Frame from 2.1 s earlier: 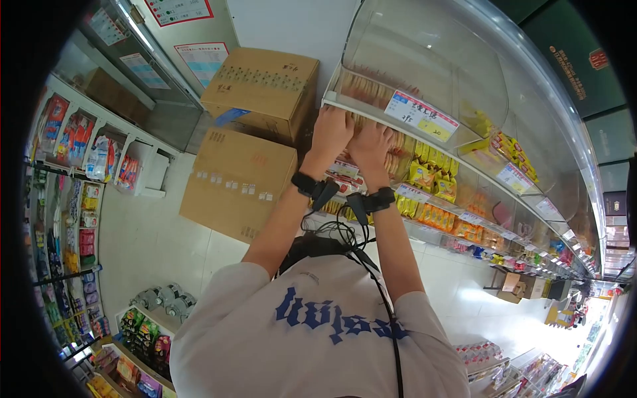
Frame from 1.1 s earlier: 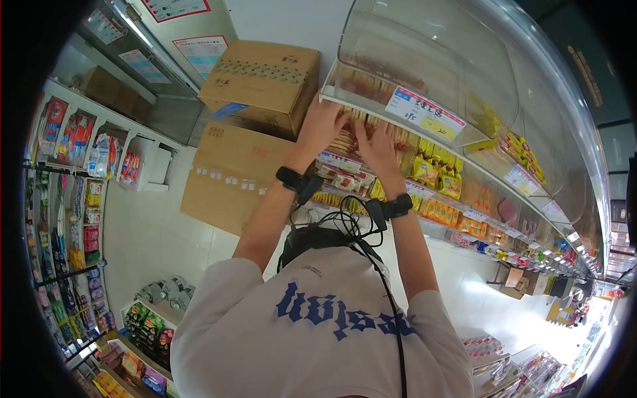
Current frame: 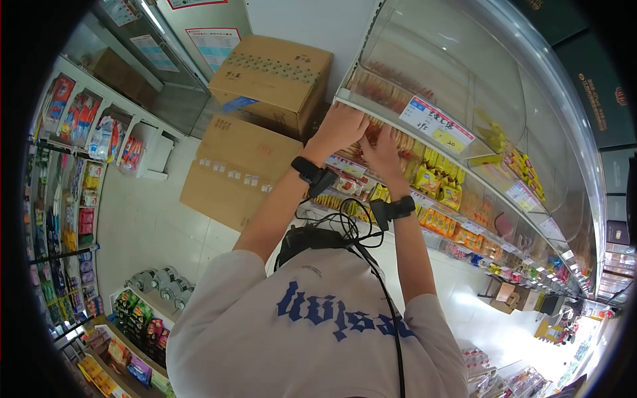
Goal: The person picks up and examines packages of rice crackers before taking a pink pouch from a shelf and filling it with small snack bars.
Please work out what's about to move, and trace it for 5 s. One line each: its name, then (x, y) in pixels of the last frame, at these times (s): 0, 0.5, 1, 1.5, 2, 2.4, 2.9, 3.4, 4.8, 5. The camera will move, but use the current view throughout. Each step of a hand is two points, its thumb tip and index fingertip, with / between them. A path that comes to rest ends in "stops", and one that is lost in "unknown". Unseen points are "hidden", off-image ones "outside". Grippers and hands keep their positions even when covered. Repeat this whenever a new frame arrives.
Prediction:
left hand: (365, 115)/(366, 100) (354, 129)/(353, 106) (342, 118)/(340, 107) (342, 116)/(338, 108) (341, 111)/(337, 107) (345, 119)/(336, 108) (342, 121)/(334, 109) (346, 127)/(337, 110) (354, 144)/(360, 124) (355, 147)/(363, 132)
right hand: (362, 132)/(384, 115) (380, 134)/(395, 120) (374, 138)/(391, 126) (374, 135)/(390, 123) (375, 136)/(388, 125) (368, 139)/(386, 123) (359, 134)/(382, 119) (363, 139)/(381, 120) (371, 163)/(394, 139) (388, 171)/(410, 149)

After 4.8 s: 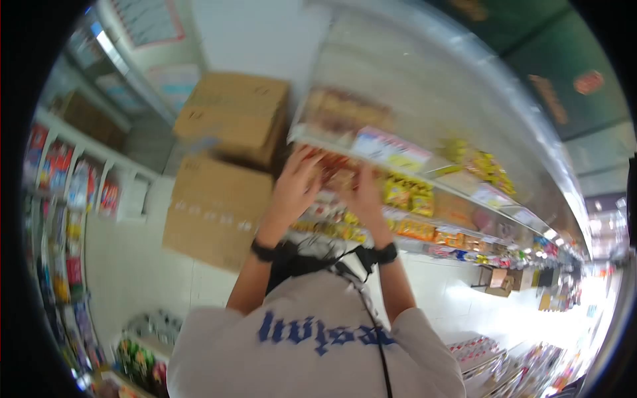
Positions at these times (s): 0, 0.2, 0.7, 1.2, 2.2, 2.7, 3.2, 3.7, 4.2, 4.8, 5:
left hand: (317, 176)/(320, 155) (318, 179)/(323, 164) (372, 212)/(379, 205) (449, 288)/(452, 282) unknown
right hand: (337, 188)/(356, 162) (353, 196)/(372, 170) (435, 268)/(435, 258) outside outside outside outside/(524, 397) outside (518, 378)/(510, 377) (520, 280)/(513, 290) (520, 252)/(511, 259)

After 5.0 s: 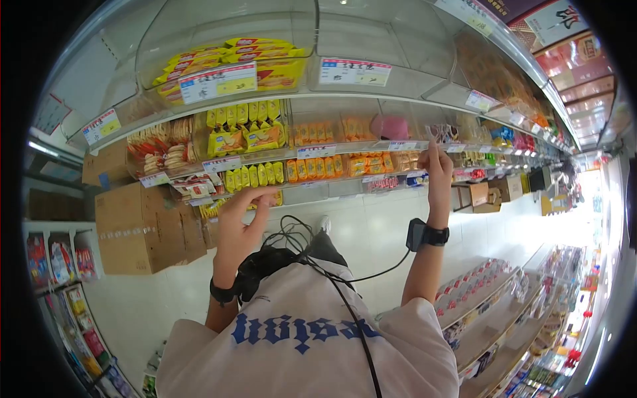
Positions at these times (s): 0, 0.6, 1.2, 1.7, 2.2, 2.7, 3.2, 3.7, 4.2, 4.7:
pink and gray cloth pouch with black trim: (391, 126) (389, 125) (398, 170) (315, 292) (340, 292) (356, 292) (340, 296) (357, 288) (377, 280) (372, 283)
left hand: (266, 199)/(271, 189) (313, 209)/(313, 194) (303, 268)/(302, 255) (321, 297)/(310, 277) (338, 296)/(329, 283) (351, 295)/(341, 282) (360, 312)/(341, 290) (341, 297)/(334, 290) (334, 287)/(332, 283) (351, 285)/(346, 279)
right hand: (432, 143)/(423, 159) (387, 131)/(388, 133) (409, 188)/(416, 182) (348, 299)/(347, 292) (378, 287)/(391, 242) (382, 289)/(391, 252) (360, 299)/(357, 286) (380, 269)/(377, 264) (413, 256)/(410, 248) (400, 272)/(397, 268)

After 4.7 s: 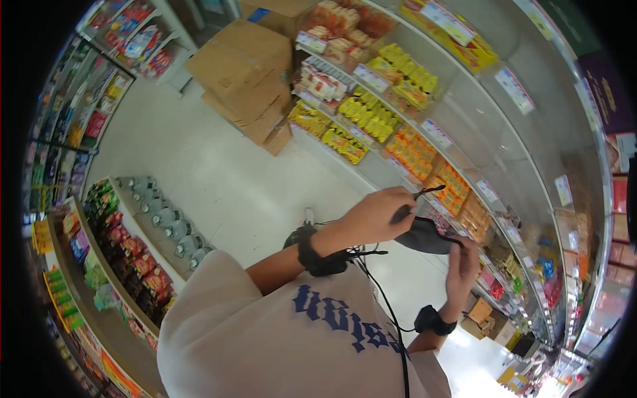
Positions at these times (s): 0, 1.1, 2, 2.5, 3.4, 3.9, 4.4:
pink and gray cloth pouch with black trim: (424, 234) (457, 256) (432, 223) (422, 203) (442, 262) (471, 241) (408, 230)
left hand: (410, 217)/(410, 210) (436, 221)/(433, 215) (432, 216)/(426, 213) (413, 196)/(411, 195) (435, 251)/(447, 245) (428, 215)/(424, 226) (413, 212)/(417, 208)
right hand: (450, 245)/(450, 240) (481, 271)/(484, 271) (430, 252)/(441, 245) (427, 230)/(438, 223) (437, 263)/(441, 248) (464, 252)/(468, 236) (397, 266)/(397, 245)

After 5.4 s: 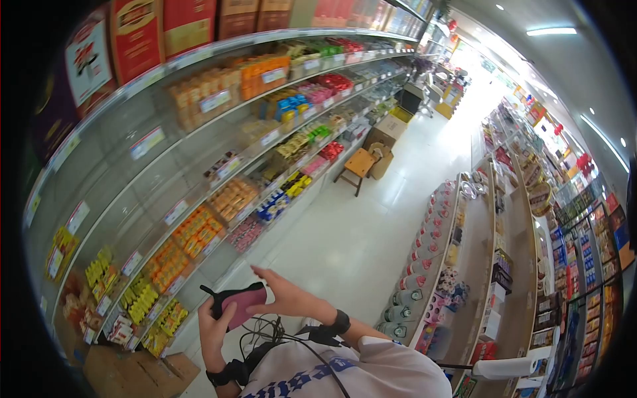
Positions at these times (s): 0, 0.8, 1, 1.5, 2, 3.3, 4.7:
pink and gray cloth pouch with black trim: (239, 302) (359, 207) (353, 170) (338, 135) (365, 110) (354, 104) (427, 116)
left hand: (233, 304)/(227, 297) (356, 196)/(351, 197) (347, 163)/(342, 165) (333, 134)/(329, 137) (362, 110)/(357, 112) (349, 101)/(345, 103) (428, 107)/(427, 109)
right hand: (251, 305)/(251, 274) (363, 209)/(358, 206) (356, 169)/(353, 171) (340, 133)/(335, 132) (368, 107)/(365, 109) (361, 106)/(355, 101) (429, 121)/(429, 125)

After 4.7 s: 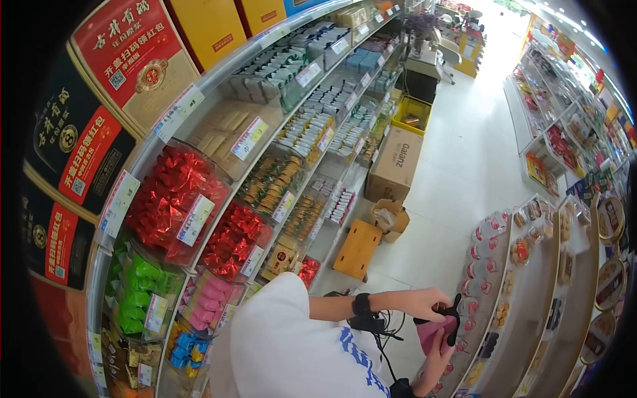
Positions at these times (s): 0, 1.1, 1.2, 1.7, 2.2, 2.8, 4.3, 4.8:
pink and gray cloth pouch with black trim: (438, 329) (464, 309) (454, 301) (422, 242) (412, 195) (403, 141) (367, 124) (339, 113)
tan wrapped snack bar: hidden hidden hidden hidden hidden hidden (265, 88) (339, 125)
left hand: (442, 323)/(443, 316) (460, 305)/(456, 298) (451, 300)/(445, 294) (381, 241)/(377, 236) (301, 211)/(303, 212) (242, 165)/(246, 168) (274, 94)/(260, 82) (349, 136)/(334, 113)
right hand: (442, 332)/(446, 326) (469, 308)/(469, 303) (460, 299)/(457, 293) (431, 246)/(432, 236) (421, 193)/(424, 188) (410, 136)/(408, 136) (373, 116)/(366, 118) (348, 116)/(341, 118)

